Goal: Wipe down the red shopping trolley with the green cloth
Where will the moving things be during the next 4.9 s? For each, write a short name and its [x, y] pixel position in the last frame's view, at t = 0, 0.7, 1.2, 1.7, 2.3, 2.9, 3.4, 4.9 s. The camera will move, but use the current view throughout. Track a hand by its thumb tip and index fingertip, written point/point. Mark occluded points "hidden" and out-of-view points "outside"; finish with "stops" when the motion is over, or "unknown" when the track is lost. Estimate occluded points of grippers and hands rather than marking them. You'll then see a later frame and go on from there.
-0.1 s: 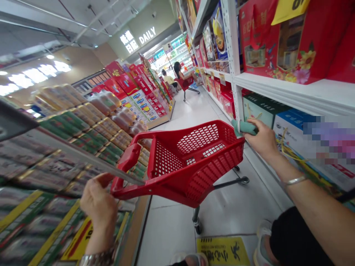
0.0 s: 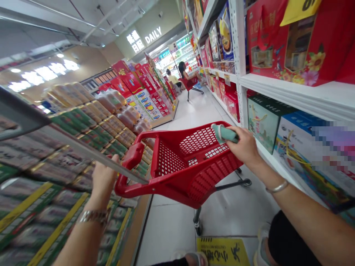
red shopping trolley: [182, 164] [189, 160] [183, 164] [175, 165] stops
green cloth: [224, 134] [175, 176] [223, 146] [200, 153] [183, 179] [239, 144] [176, 165] [206, 143]
left hand: [113, 160]/[112, 164] [142, 150]/[132, 152] [139, 148]/[129, 152] [139, 150]/[123, 157] [135, 153]/[123, 157] stops
right hand: [228, 138]/[225, 130] [179, 179]/[175, 178] [232, 149]/[222, 147] [209, 157]/[200, 153] [187, 183]/[182, 184] [247, 147]/[239, 141] [186, 169]/[174, 163] [215, 150]/[207, 143]

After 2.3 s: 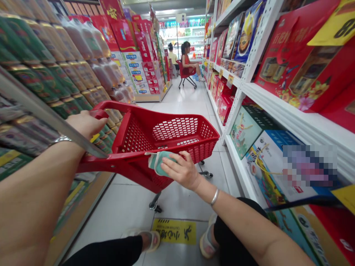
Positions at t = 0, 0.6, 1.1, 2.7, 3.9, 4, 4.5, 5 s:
green cloth: [163, 163] [224, 144] [164, 146] [201, 133] [193, 152] [208, 146] [207, 132] [142, 158]
right hand: [166, 168]/[161, 168] [230, 148]/[225, 141] [174, 152]/[163, 143] [208, 142]/[202, 132] [203, 156]/[194, 153] [217, 151]/[208, 146] [210, 137]/[208, 130] [155, 162]/[142, 157]

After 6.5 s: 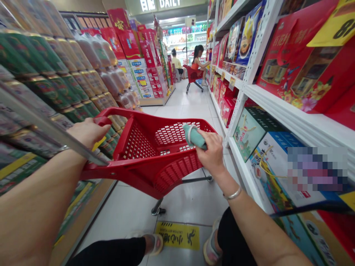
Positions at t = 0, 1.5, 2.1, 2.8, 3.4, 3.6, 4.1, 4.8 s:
green cloth: [194, 136] [222, 140] [171, 152] [178, 152] [222, 141] [232, 136] [162, 156] [185, 150]
right hand: [200, 142]/[196, 132] [230, 145]/[223, 138] [181, 159]/[171, 152] [186, 157]/[176, 152] [229, 145]/[223, 139] [232, 141]/[231, 134] [173, 163]/[162, 156] [194, 155]/[184, 149]

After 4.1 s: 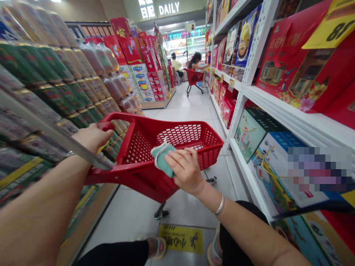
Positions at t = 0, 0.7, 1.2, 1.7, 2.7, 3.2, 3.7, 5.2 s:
green cloth: [164, 157] [186, 152] [228, 142] [168, 157] [216, 145] [188, 152] [145, 180] [202, 145]
right hand: [175, 164]/[164, 158] [195, 157]/[185, 151] [232, 146]/[227, 140] [180, 164]/[168, 156] [224, 152]/[215, 143] [198, 160]/[189, 154] [151, 188]/[145, 187] [207, 155]/[201, 142]

